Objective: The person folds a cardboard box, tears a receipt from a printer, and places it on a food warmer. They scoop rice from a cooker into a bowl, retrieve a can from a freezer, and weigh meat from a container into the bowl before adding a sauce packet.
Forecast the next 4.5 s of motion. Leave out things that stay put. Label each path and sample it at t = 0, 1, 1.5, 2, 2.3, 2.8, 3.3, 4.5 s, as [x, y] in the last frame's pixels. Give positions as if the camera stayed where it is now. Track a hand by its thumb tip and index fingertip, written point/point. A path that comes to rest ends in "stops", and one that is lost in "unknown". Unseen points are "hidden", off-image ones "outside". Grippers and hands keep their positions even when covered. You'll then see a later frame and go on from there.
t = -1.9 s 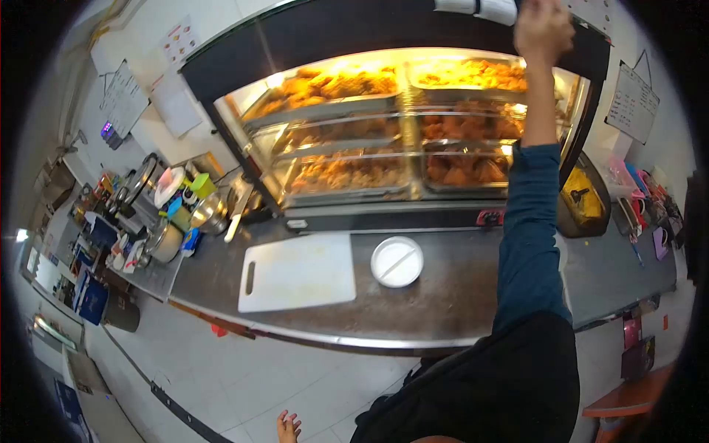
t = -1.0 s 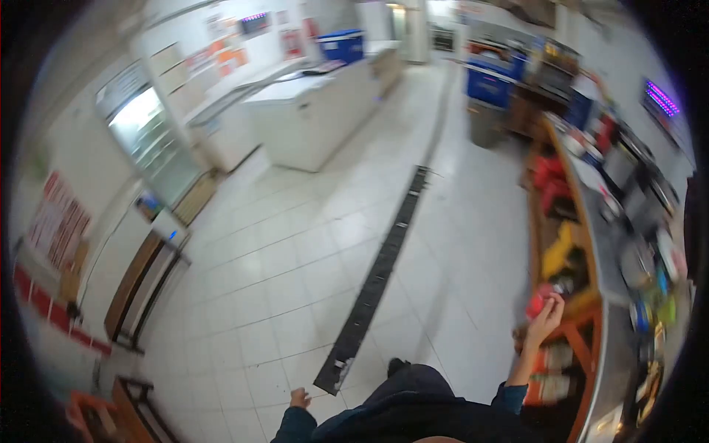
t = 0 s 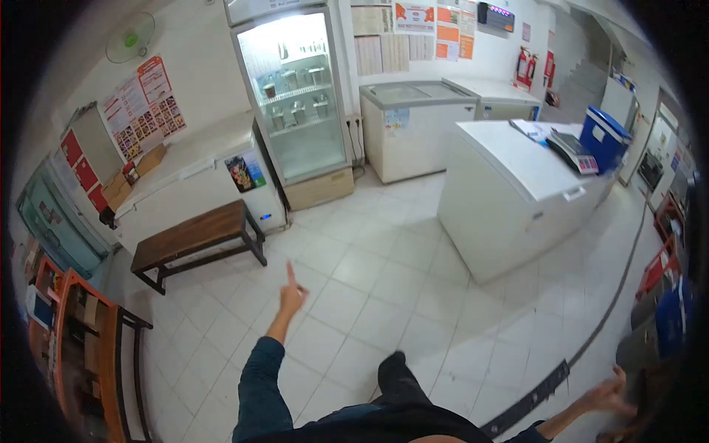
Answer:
sliding glass freezer lid: [434, 91] [434, 91] [434, 91] [434, 91] [435, 90] [422, 86] [412, 91] [417, 97]
silver can with yellow label: hidden hidden hidden [429, 108] [429, 108] [429, 108] hidden [475, 95]
left hand: [307, 290]/[286, 260] [423, 129]/[423, 130] [414, 98]/[412, 99] [436, 94]/[431, 92] [429, 93]/[424, 93] [426, 93]/[423, 93] [425, 92]/[422, 93] [435, 90]/[435, 90]
right hand: [624, 374]/[636, 378] [467, 128]/[477, 122] [453, 93]/[456, 89] [459, 94]/[462, 92] [454, 90]/[456, 88] [443, 89]/[440, 88] [425, 118]/[423, 117] [475, 88]/[475, 94]

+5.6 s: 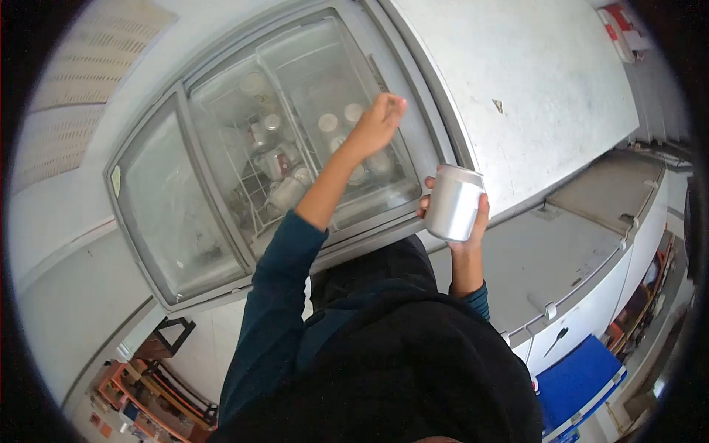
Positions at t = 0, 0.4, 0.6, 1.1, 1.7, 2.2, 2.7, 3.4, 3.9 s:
sliding glass freezer lid: [305, 138] [277, 152] [277, 152] hidden hidden hidden hidden hidden hidden
silver can with yellow label: [454, 204] [190, 363] [170, 414] [168, 423] [203, 429] [204, 435] outside outside outside
small white sticker: hidden [185, 371] [185, 371] [176, 401] hidden hidden hidden hidden outside
left hand: [403, 100]/[399, 103] [198, 375]/[150, 352] [181, 421]/[152, 416] [173, 428]/[166, 427] [205, 431]/[207, 433] [207, 439]/[208, 439] outside outside outside
right hand: [491, 195]/[439, 170] [183, 385]/[154, 312] [196, 426]/[140, 400] [177, 424]/[158, 419] [202, 431]/[201, 431] [206, 437]/[203, 436] outside outside outside

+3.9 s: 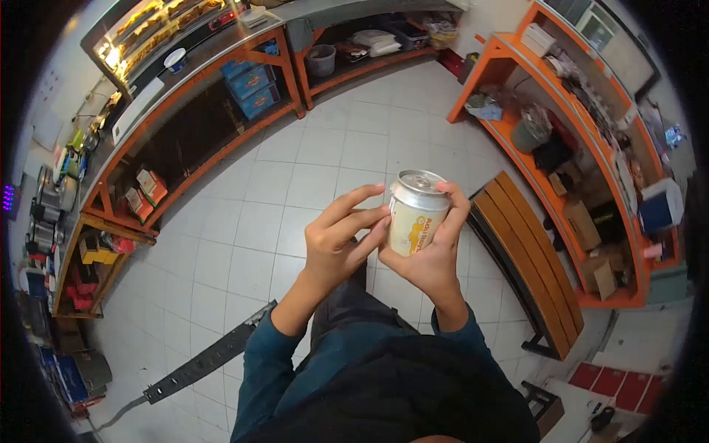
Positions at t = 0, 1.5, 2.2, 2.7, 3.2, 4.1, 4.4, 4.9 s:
silver can with yellow label: [417, 215] outside [492, 13] outside outside hidden hidden hidden
small white sticker: [392, 208] [440, 2] hidden hidden hidden hidden hidden hidden
left hand: [382, 222]/[383, 209] outside [486, 34]/[486, 35] outside outside outside outside [360, 65]/[358, 70]
right hand: [388, 235]/[440, 187] outside [488, 11]/[498, 16] outside outside outside outside [346, 6]/[344, 10]

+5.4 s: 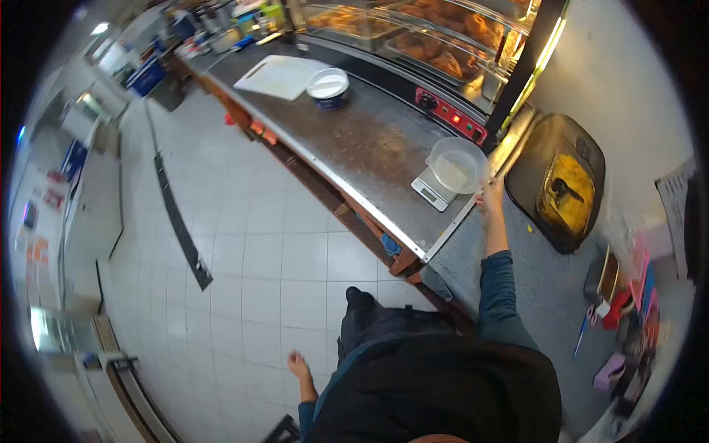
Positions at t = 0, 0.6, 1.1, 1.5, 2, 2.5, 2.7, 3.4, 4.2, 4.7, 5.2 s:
small silver digital scale: [435, 188] [439, 177] [422, 158] [393, 147] [392, 148] [387, 152] stops
blue paper bowl: [329, 93] [330, 85] [343, 92] [415, 125] [401, 104] [401, 104] [401, 104] [418, 122] [408, 128] stops
white divided bowl insert: [327, 83] [328, 76] [341, 80] [402, 91] [370, 40] [370, 40] [370, 40] [410, 90] [407, 113] [412, 120] [412, 120]
sliding glass warmer door: [443, 39] [443, 39] [443, 39] [443, 39] [443, 39] [443, 39] [443, 39] [420, 16] [403, 25] stops
small steel container of meat: hidden [493, 85] [493, 85] [493, 85] [493, 85] [493, 85] [493, 85] [493, 84] [494, 83] [485, 78] [447, 153]
left hand: [297, 353]/[292, 350] [319, 92]/[309, 83] [329, 81]/[329, 83] [410, 114]/[415, 111] [381, 92]/[388, 95] [321, 91]/[327, 94] [310, 102]/[317, 104] [408, 116]/[411, 115] [396, 117]/[400, 103] [403, 114]/[414, 91] [371, 87]/[375, 80]
right hand: [480, 179]/[488, 178] [425, 188]/[463, 186] [401, 169]/[441, 172] [378, 148]/[411, 160] [380, 152]/[411, 166] [396, 143]/[437, 155] [448, 112]/[487, 90] [455, 27]/[463, 27] [489, 84]/[498, 89] [478, 81]/[489, 86] [441, 166]/[453, 171]

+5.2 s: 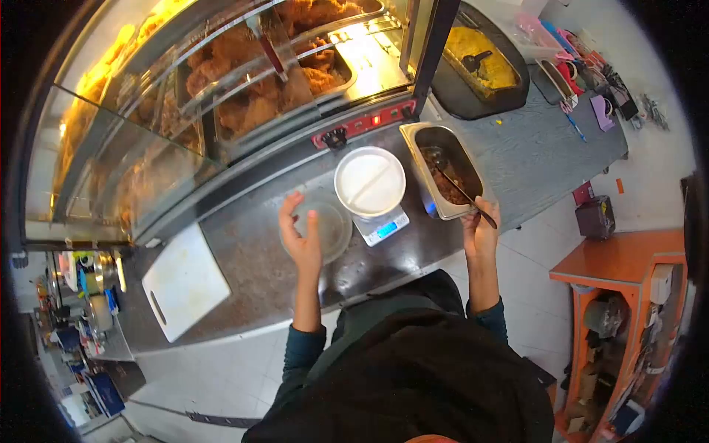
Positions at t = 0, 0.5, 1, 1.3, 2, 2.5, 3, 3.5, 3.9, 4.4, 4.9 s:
blue paper bowl: [371, 189] [371, 189] [371, 189] [371, 189] [369, 185] [368, 210] stops
white divided bowl insert: [370, 182] [370, 182] [370, 176] [368, 196] [366, 180] [365, 209] stops
small steel container of meat: [445, 171] [448, 192] [447, 192] [448, 192] [445, 190] [443, 191] [444, 195] [439, 197] [438, 195] [436, 189] [431, 191]
black serving spoon: [458, 189] [458, 189] [458, 189] [458, 189] [458, 189] [458, 189] [457, 209] [460, 233] [458, 239] [454, 231] [420, 243]
left hand: [312, 211]/[300, 198] [477, 250]/[474, 222] [359, 201]/[347, 194] [360, 223]/[348, 215] [349, 197]/[334, 192] [345, 230]/[329, 220] [475, 239]/[470, 220] [468, 246]/[468, 240] [461, 250]/[461, 246] [459, 237]/[456, 235] [422, 238]/[431, 237]
right hand: [478, 197]/[483, 186] [472, 225]/[465, 218] [472, 210]/[472, 206] [472, 209]/[471, 204] [468, 212]/[467, 205] [467, 212]/[466, 206] [464, 222]/[466, 218] [463, 220]/[466, 215] [463, 220]/[465, 213] [459, 213]/[462, 208] [453, 218]/[456, 212]

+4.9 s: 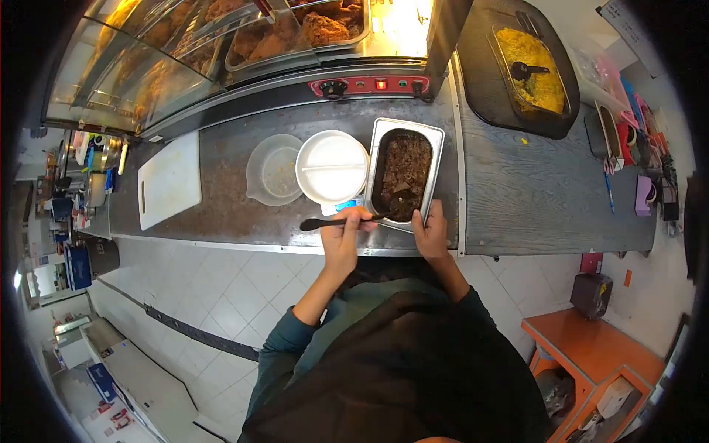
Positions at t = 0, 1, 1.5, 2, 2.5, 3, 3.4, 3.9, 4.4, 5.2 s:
small steel container of meat: [404, 175] [414, 171] [419, 168] [421, 163] [421, 195] [411, 180] stops
black serving spoon: [357, 219] [375, 204] [364, 203] [358, 195] [367, 238] [349, 215] [341, 192] [341, 185] [338, 189] [311, 226]
left hand: [356, 213]/[369, 217] [366, 206]/[378, 212] [343, 213]/[360, 209] [333, 204]/[352, 200] [344, 241]/[357, 237] [322, 216]/[334, 214] [311, 191]/[324, 189] [310, 183]/[322, 182] [302, 186]/[316, 187] [299, 237]/[302, 233]
right hand: [414, 212]/[421, 207] [424, 213]/[428, 198] [430, 202]/[438, 193] [442, 196]/[444, 188] [440, 225]/[439, 218] [433, 210]/[430, 205] [401, 250]/[402, 234] [363, 234]/[369, 200] [391, 252]/[394, 246] [461, 205]/[454, 200]

